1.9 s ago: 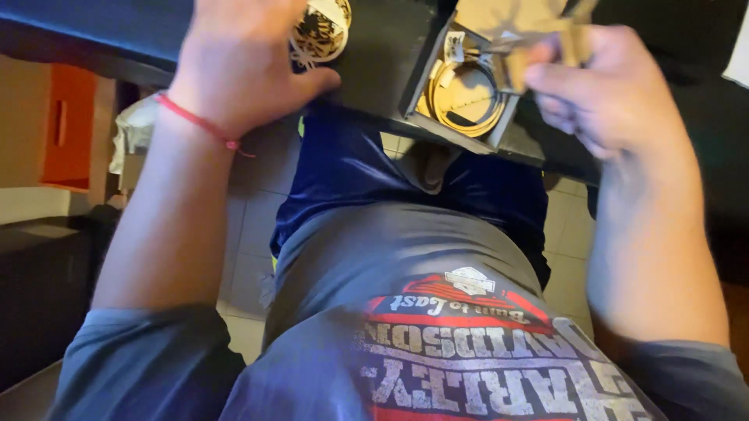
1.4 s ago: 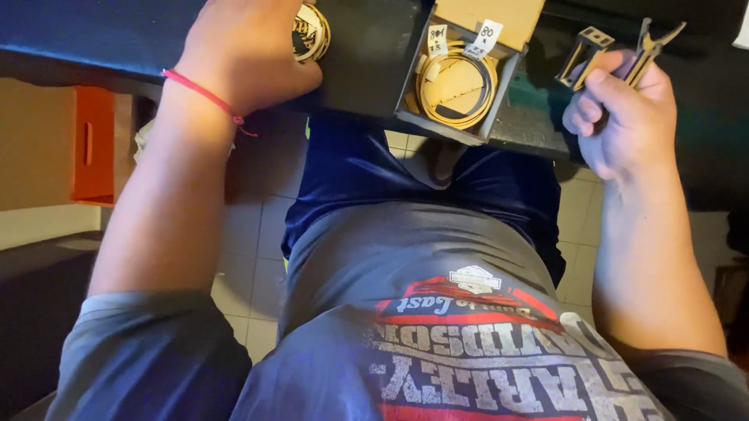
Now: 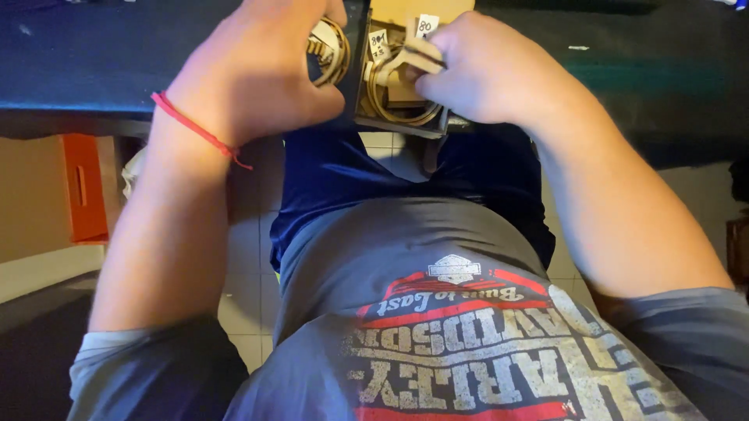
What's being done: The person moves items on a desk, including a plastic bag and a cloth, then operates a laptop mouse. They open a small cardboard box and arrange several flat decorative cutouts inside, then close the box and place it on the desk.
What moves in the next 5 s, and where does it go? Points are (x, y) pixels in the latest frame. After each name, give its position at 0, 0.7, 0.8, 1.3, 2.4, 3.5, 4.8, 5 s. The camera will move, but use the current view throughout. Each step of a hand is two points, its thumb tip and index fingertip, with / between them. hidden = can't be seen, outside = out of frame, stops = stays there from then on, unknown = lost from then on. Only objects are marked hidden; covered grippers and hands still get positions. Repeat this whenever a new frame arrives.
stack of round wooden cutouts: (326, 53) (398, 83) (399, 78) (401, 70) (401, 69) (395, 66) (363, 46) (361, 44)
white ring ornament with bow: hidden (398, 76) (398, 69) (398, 62) (398, 53) (392, 46) (366, 40) (363, 40)
Y-shaped slotted wooden piece: (407, 61) (552, 26) (551, 28) (541, 35) (520, 32) (507, 35) (361, 89) (359, 90)
left hand: (326, 97)/(336, 30) (400, 110)/(407, 49) (393, 100)/(388, 64) (399, 100)/(382, 65) (357, 55)/(363, 59) (379, 68)/(358, 64) (339, 106)/(332, 45) (332, 100)/(337, 52)
right hand: (424, 85)/(419, 85) (505, 41)/(497, 29) (504, 42)/(497, 31) (501, 45)/(492, 35) (488, 50)/(493, 22) (487, 47)/(488, 51) (360, 72)/(373, 73) (368, 77)/(370, 73)

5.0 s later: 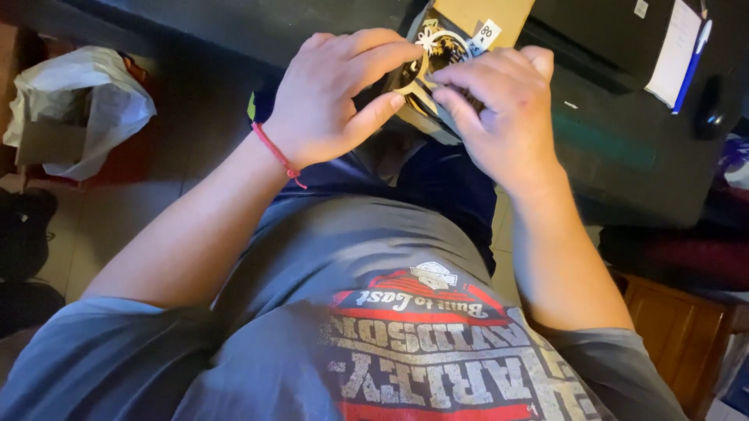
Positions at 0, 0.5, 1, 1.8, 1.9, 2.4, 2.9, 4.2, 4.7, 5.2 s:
stack of round wooden cutouts: (442, 56) (449, 64) (449, 64) (449, 64) (449, 64) (452, 65) (453, 67) (455, 77) (443, 109) (453, 96)
white ring ornament with bow: (445, 53) (449, 60) (449, 60) (449, 60) (449, 60) (454, 63) (454, 64) (460, 69) (460, 78) (460, 84)
Y-shaped slotted wooden piece: (419, 96) (421, 102) (425, 103) (429, 107) (431, 107) (429, 107) (427, 105) (520, 71) (566, 104) (530, 119)
left hand: (403, 97)/(420, 54) (402, 87)/(418, 74) (414, 104)/(421, 73) (414, 67)/(408, 70) (416, 70)/(410, 72) (411, 71)/(406, 85) (408, 74)/(401, 86) (429, 54)/(457, 46) (440, 62)/(445, 72) (424, 74)/(432, 82)
right hand: (432, 87)/(436, 84) (450, 110)/(440, 101) (452, 124)/(445, 117) (463, 117)/(460, 119) (466, 117)/(461, 118) (463, 116)/(458, 118) (455, 118)/(452, 123) (510, 99)/(516, 105) (535, 105)/(537, 102) (540, 113)/(566, 89)

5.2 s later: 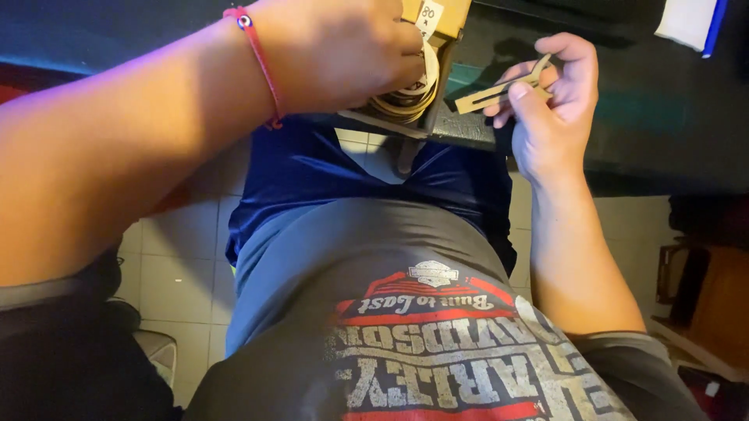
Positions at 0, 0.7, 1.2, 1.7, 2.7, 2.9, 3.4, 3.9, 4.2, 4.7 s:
stack of round wooden cutouts: (415, 82) (421, 78) (425, 59) (435, 43) (436, 35) (430, 29) (425, 44) (421, 58) (416, 60) (399, 70)
white ring ornament with bow: (421, 68) (427, 65) (434, 48) hidden hidden hidden (433, 26) (423, 45) (418, 45) (405, 55)
Y-shaped slotted wooden piece: (506, 91) (476, 102) (487, 110) (456, 102) (433, 86) (426, 73) hidden hidden hidden hidden
left hand: (378, 65)/(389, 72) (379, 73)/(388, 82) (379, 47)/(403, 51) (384, 29)/(436, 4) (395, 35)/(404, 20) (396, 32)/(411, 1) (392, 57)/(412, 35) (404, 90)/(394, 82) (403, 104)/(401, 85) (392, 133)/(385, 77)
right hand: (516, 82)/(539, 50) (511, 138)/(504, 122) (518, 139)/(525, 125) (491, 110)/(476, 107) (450, 90)/(443, 96) (448, 82)/(438, 81) (430, 101)/(427, 94) (453, 99)/(448, 104) (451, 100)/(454, 95) (425, 118)/(427, 88)

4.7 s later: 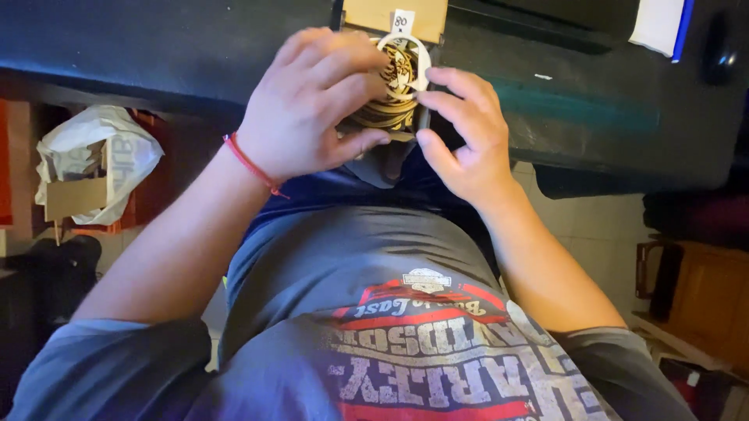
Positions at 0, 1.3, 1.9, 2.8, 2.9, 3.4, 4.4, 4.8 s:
stack of round wooden cutouts: (396, 80) (376, 77) (378, 67) (376, 74) (379, 74) (380, 75) (380, 75) hidden
white ring ornament with bow: (401, 64) (387, 92) (404, 66) (411, 78) (419, 76) (455, 65) (394, 81) hidden
left hand: (391, 139)/(382, 86) (370, 120)/(363, 87) (389, 138)/(389, 92) (376, 125)/(369, 82) (374, 118)/(368, 76) (353, 86)/(364, 54) unknown
right hand: (421, 125)/(422, 96) (409, 95)/(406, 94) (427, 45)/outside (418, 109)/(419, 90) (428, 100)/(431, 88) (479, 60)/(478, 45) (472, 114)/(503, 65) (416, 128)/(414, 114)

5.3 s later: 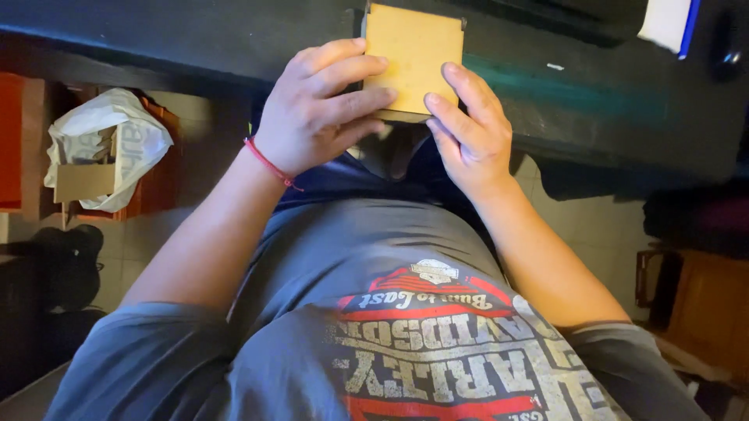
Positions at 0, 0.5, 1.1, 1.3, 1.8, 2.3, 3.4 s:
small wooden box with hinged lid: (412, 63) (408, 70) (393, 67) (392, 59) (375, 58) (389, 66) hidden
left hand: (386, 118)/(391, 92) (370, 126)/(382, 99) (382, 94)/(386, 37) (372, 73)/(382, 39) (377, 153)/(384, 58) (367, 121)/(411, 15) unknown
right hand: (434, 108)/(432, 96) (425, 126)/(434, 108) (385, 104)/(415, 40) (391, 80)/(416, 37) (382, 135)/(396, 71) (403, 140)/(413, 85) unknown

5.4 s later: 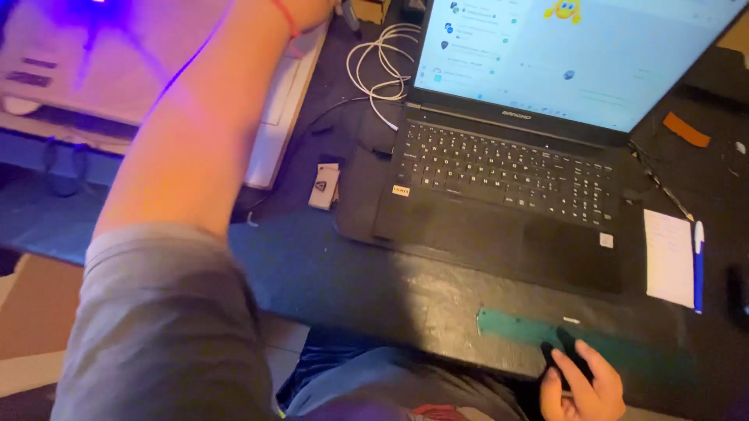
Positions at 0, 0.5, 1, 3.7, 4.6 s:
grey marker with black cap: hidden outside (506, 370) hidden hidden
right hand: (558, 367)/(557, 355) outside/(531, 401) (527, 386)/(515, 352) outside (737, 292)/(743, 284)

